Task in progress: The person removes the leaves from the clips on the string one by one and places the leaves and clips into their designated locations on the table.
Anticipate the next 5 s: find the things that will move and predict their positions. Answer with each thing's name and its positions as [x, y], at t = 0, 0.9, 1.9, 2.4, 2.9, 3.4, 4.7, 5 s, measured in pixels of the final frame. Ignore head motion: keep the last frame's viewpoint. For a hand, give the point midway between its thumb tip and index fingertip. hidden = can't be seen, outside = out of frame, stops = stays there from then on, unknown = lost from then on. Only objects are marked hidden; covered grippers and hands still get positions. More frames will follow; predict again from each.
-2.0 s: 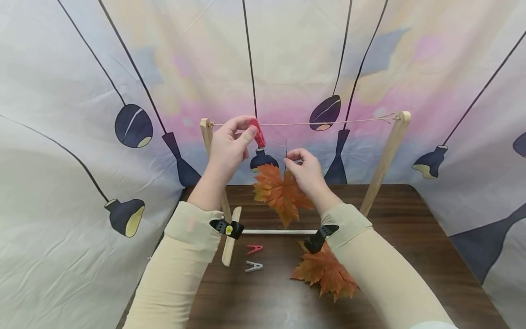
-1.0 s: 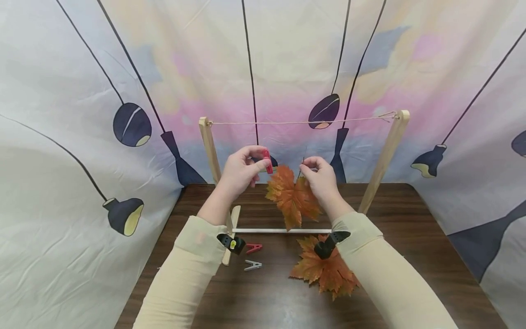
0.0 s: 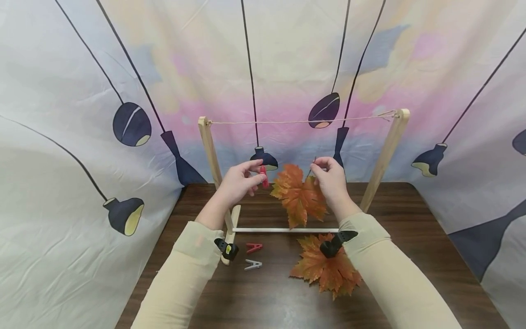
red clothespin: [265, 177] [258, 191] [257, 199] [255, 207] [254, 209] [258, 218] [254, 236] [254, 241]
orange maple leaf: [300, 195] [308, 195] [312, 199] [312, 203] [313, 208] [313, 214] [317, 226] [318, 232]
left hand: [258, 169] [252, 186] [247, 200] [246, 206] [242, 209] [245, 219] [240, 241] [242, 243]
right hand: [306, 164] [318, 165] [327, 171] [330, 176] [334, 182] [336, 189] [341, 205] [342, 211]

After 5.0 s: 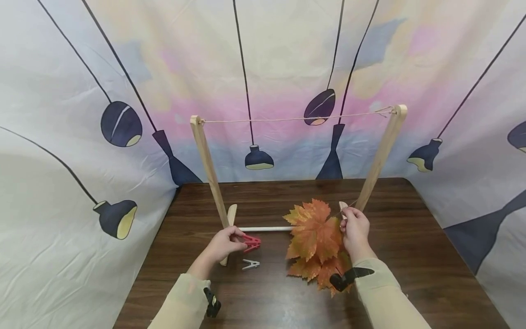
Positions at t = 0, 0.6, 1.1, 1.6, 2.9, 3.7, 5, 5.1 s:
red clothespin: [251, 241] [254, 251] [254, 257] [256, 263] [250, 274] [249, 277] stops
orange maple leaf: [315, 230] [317, 238] [320, 242] [326, 244] [331, 248] [332, 251] stops
left hand: [238, 243] [241, 253] [241, 257] [244, 262] [237, 277] [236, 282] stops
right hand: [339, 209] [339, 220] [342, 224] [350, 227] [358, 230] [361, 234] [363, 239] [364, 239]

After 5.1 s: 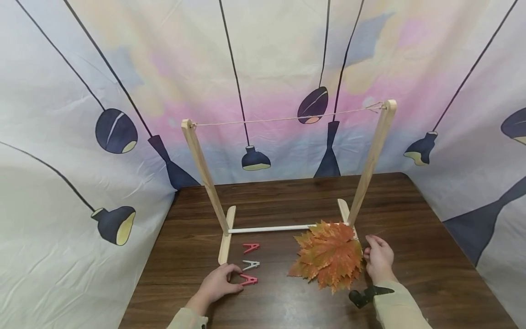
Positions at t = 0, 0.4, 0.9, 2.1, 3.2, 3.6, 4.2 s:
left hand: [236, 282] [236, 280] [236, 273] [234, 263] [229, 254] [228, 250] [225, 244]
right hand: [363, 236] [367, 238] [369, 242] [374, 242] [379, 226] [379, 220] [380, 214]

